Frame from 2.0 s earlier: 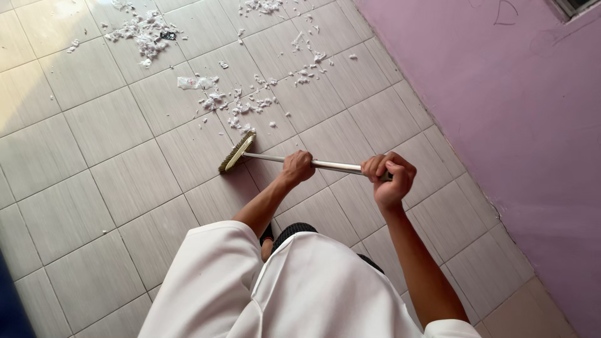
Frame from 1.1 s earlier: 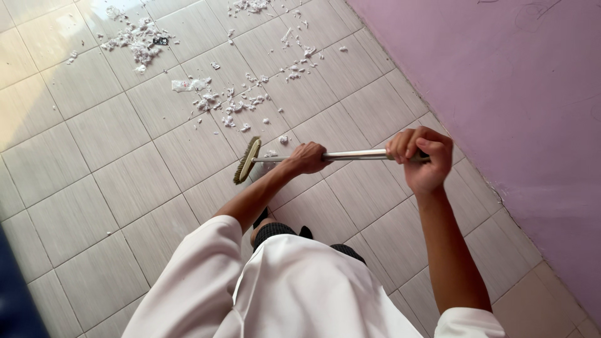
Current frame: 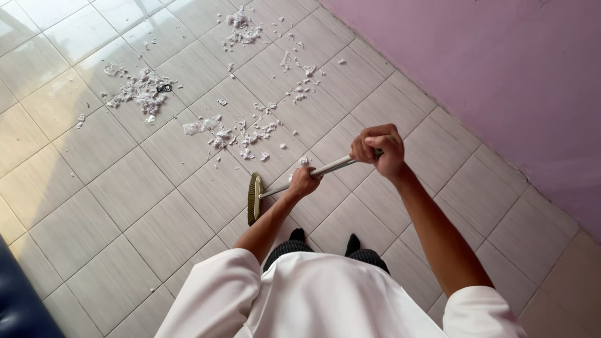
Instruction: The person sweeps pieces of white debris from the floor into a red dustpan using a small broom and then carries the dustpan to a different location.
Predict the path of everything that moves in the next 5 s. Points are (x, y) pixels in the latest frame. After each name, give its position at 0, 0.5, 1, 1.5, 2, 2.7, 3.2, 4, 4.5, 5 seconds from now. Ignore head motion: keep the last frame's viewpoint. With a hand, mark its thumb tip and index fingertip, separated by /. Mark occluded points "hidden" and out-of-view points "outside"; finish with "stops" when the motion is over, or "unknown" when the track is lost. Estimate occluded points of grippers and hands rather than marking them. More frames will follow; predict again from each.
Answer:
broom with metal handle: (319, 172) (364, 174) (439, 176) (416, 163) (349, 136) (335, 147) (355, 160) (486, 211) (443, 203) (400, 182)
small bunch of white paper scraps: (304, 162) (304, 162) (349, 156) (331, 175) stops
left hand: (321, 174)/(319, 176) (359, 175)/(356, 177) (426, 177)/(418, 179) (404, 166)/(395, 166) (344, 144)/(336, 146) (329, 154)/(326, 155) (346, 162)/(344, 164) (458, 206)/(446, 209) (416, 199)/(408, 199) (381, 183)/(376, 189)
right hand: (371, 142)/(377, 156) (446, 160)/(448, 174) (561, 167)/(554, 185) (535, 151)/(526, 169) (423, 128)/(419, 145) (378, 149)/(378, 163) (411, 165)/(410, 181) outside (596, 228)/(590, 239) (497, 174)/(480, 187)

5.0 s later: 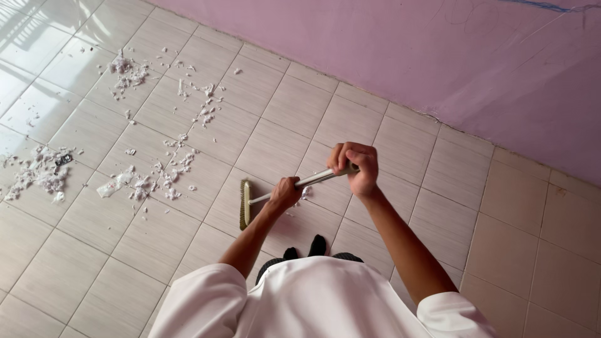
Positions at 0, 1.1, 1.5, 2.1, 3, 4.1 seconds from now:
broom with metal handle: (303, 182) (276, 182) (311, 179) (398, 172) (345, 182) (347, 188)
left hand: (302, 184)/(301, 191) (286, 180)/(280, 185) (313, 174)/(309, 177) (393, 171)/(382, 175) (338, 183)/(330, 184) (334, 186)/(333, 189)
right hand: (350, 153)/(346, 168) (296, 164)/(305, 177) (342, 167)/(350, 180) (464, 152)/(465, 171) (413, 183)/(411, 196) (400, 192)/(403, 201)

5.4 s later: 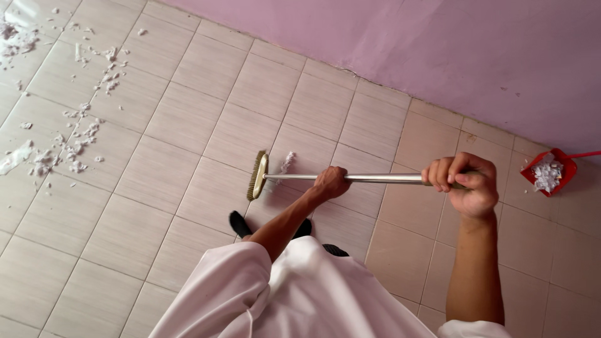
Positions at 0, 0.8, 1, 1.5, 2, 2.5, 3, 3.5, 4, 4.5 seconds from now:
broom with metal handle: (352, 177) (278, 171) (276, 177) (285, 174) (307, 161) (361, 159) (410, 162) (391, 169) (351, 166) (351, 165)
left hand: (349, 179)/(343, 184) (283, 173)/(283, 174) (282, 177)/(280, 174) (288, 173)/(287, 176) (303, 160)/(300, 163) (348, 159)/(344, 161) (395, 166)/(384, 172) (375, 172)/(365, 178) (338, 168)/(333, 173) (341, 165)/(338, 167)
right hand: (462, 178)/(457, 183) (305, 135)/(313, 150) (296, 152)/(307, 164) (306, 147)/(316, 160) (352, 138)/(359, 152) (430, 144)/(435, 157) (490, 137)/(490, 157) (498, 145)/(495, 160) (408, 147)/(408, 161) (392, 144)/(400, 157)

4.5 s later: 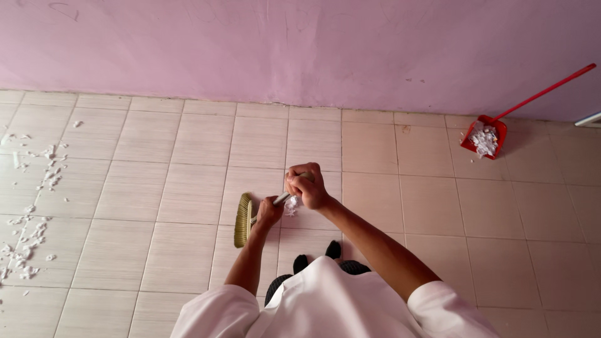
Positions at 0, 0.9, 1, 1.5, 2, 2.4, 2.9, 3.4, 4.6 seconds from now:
broom with metal handle: (280, 200) (284, 197) (290, 195) (360, 196) (374, 209) (331, 221) (300, 207) (320, 193) (375, 195)
small bunch of white paper scraps: (292, 206) (292, 206) (292, 206) (292, 206) (292, 206) (292, 206) (292, 206) hidden (367, 212)
left hand: (283, 198)/(282, 200) (281, 195)/(281, 196) (287, 196)/(287, 199) (355, 198)/(350, 201) (366, 210)/(355, 213) (325, 222)/(317, 225) (299, 209)/(296, 213) (315, 192)/(313, 195) (369, 196)/(362, 201)
right hand: (292, 179)/(303, 188) (312, 175)/(321, 185) (323, 171)/(330, 183) (417, 169)/(421, 183) (475, 183)/(474, 197) (391, 204)/(395, 216) (325, 179)/(333, 189) (363, 164)/(369, 175) (449, 162)/(453, 175)

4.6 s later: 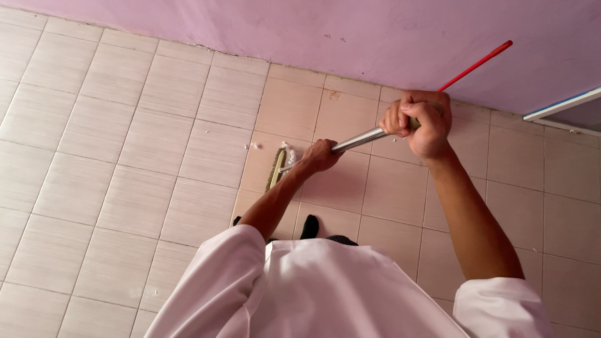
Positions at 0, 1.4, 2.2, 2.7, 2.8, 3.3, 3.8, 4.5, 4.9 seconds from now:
broom with metal handle: (341, 146) (327, 136) (358, 131) (377, 144) (373, 140) (334, 132) (329, 137) (334, 123) (371, 113)
small bunch of white paper scraps: (289, 156) hidden (299, 148) (334, 161) stops
left hand: (345, 150)/(338, 155) (331, 141)/(326, 144) (358, 136)/(352, 139) (378, 148)/(370, 150) (371, 145)/(364, 149) (332, 138)/(324, 142) (326, 145)/(320, 147) (328, 131)/(325, 132) (360, 122)/(354, 127)
right hand: (409, 107)/(413, 124) (372, 81)/(381, 99) (409, 80)/(418, 97) (468, 95)/(469, 116) (465, 89)/(466, 111) (388, 95)/(392, 110) (361, 104)/(369, 118) (375, 81)/(382, 93) (429, 68)/(437, 83)

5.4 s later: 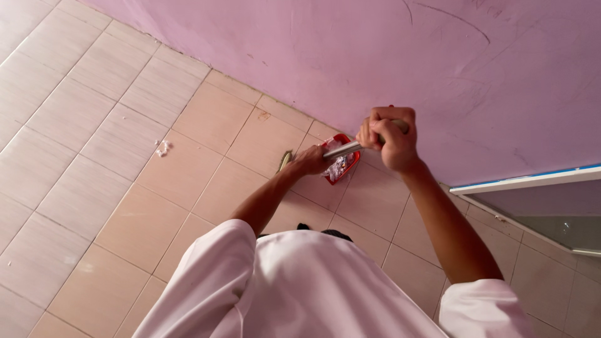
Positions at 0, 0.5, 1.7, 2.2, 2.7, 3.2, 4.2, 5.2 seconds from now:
broom with metal handle: (333, 154) (310, 162) (296, 187) (307, 174) (318, 163) (358, 140) (322, 125) (323, 90)
left hand: (334, 160)/(329, 160) (317, 165)/(310, 169) (298, 188)/(296, 192) (302, 176)/(302, 180) (315, 163)/(312, 169) (356, 137)/(351, 146) (318, 135)/(319, 137) (324, 99)/(320, 108)
right hand: (376, 124)/(382, 140) (359, 125)/(363, 143) (320, 159)/(330, 167) (348, 136)/(359, 144) (358, 123)/(370, 130) (409, 91)/(418, 107) (359, 68)/(371, 79) (385, 10)/(392, 24)

